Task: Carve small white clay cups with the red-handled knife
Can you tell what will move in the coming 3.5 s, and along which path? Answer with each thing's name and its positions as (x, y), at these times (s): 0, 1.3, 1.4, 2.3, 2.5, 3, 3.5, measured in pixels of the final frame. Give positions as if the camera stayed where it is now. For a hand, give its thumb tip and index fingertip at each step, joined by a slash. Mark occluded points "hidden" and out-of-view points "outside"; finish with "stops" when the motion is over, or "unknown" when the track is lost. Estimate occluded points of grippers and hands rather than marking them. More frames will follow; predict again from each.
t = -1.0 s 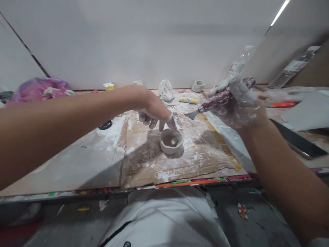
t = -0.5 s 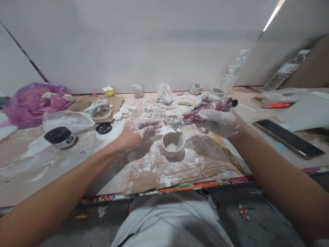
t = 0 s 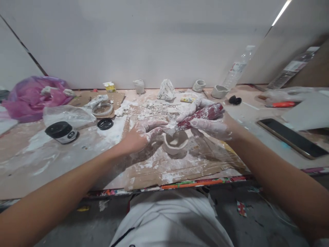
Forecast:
red-handled knife: (198, 117) (204, 116) (208, 112) (201, 138) stops
left hand: (164, 129)/(168, 126) (163, 132)/(164, 131) (163, 134)/(164, 132) (162, 137)/(165, 135) stops
right hand: (189, 124)/(185, 121) (200, 119)/(197, 116) (200, 116)/(200, 110) (190, 158)/(175, 137) (189, 157)/(175, 136) unknown

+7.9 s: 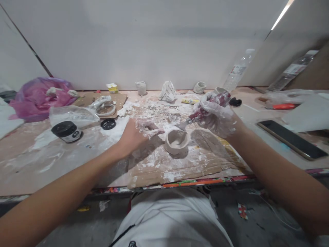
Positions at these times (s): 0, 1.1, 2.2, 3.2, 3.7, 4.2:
red-handled knife: (205, 111) (201, 124) (199, 125) (200, 123) (202, 123) (204, 122)
left hand: (161, 130)/(157, 134) (166, 138)/(171, 135) (166, 139)/(174, 136) stops
right hand: (200, 105)/(203, 111) (183, 133)/(191, 124) (183, 131)/(188, 126) (185, 130)/(190, 124) (187, 129)/(193, 122) (188, 126)/(194, 119)

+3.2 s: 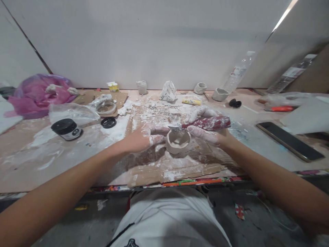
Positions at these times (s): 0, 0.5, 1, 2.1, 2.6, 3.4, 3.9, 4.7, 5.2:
red-handled knife: (202, 123) (203, 123) (206, 122) hidden (216, 110) (235, 130) (237, 126) (178, 125) (178, 125)
left hand: (167, 139)/(174, 137) (169, 141)/(175, 138) (168, 139)/(175, 137) (160, 130)/(165, 121) (161, 129)/(156, 133) (173, 150)/(176, 149) (175, 156)/(177, 151) (177, 133)/(183, 132) (189, 125)/(189, 133)

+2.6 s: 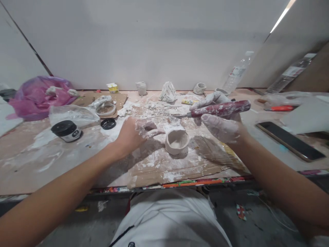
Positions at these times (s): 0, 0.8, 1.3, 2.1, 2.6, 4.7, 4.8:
red-handled knife: (215, 110) (234, 130) (235, 126) (178, 121) stops
left hand: (160, 130)/(156, 134) (172, 151)/(176, 149) (175, 156)/(176, 151) (176, 133)/(182, 133) (188, 126)/(188, 134) (175, 134)/(185, 137) (175, 134)/(185, 137)
right hand: (200, 119)/(207, 107) (213, 134)/(218, 121) (217, 125)/(223, 118) unknown

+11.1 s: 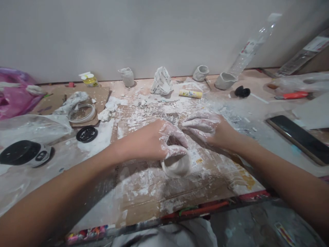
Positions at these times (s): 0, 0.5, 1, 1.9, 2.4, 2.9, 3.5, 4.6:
red-handled knife: (174, 123) (174, 123) (174, 123) (174, 123) (174, 123) (174, 123) (174, 123) (177, 135)
left hand: (181, 154)/(190, 158) (183, 153)/(190, 157) (183, 153)/(189, 157) (182, 155)/(187, 157) (180, 154)/(187, 156) (180, 152)/(186, 155) (175, 124)/(170, 136) (174, 152)/(187, 158)
right hand: (189, 130)/(181, 130) (190, 128)/(186, 129) (190, 127)/(187, 128) (190, 128)/(188, 128) (195, 116)/(207, 123) unknown

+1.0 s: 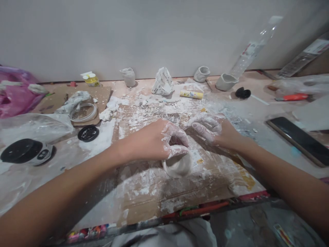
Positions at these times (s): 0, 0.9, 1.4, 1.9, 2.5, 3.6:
left hand: (185, 153)/(191, 157) (183, 155)/(188, 157) (182, 154)/(188, 156) (181, 152)/(188, 155) (177, 124)/(172, 136) (176, 152)/(189, 158)
right hand: (191, 127)/(188, 129) (191, 128)/(189, 128) (196, 117)/(208, 124) unknown

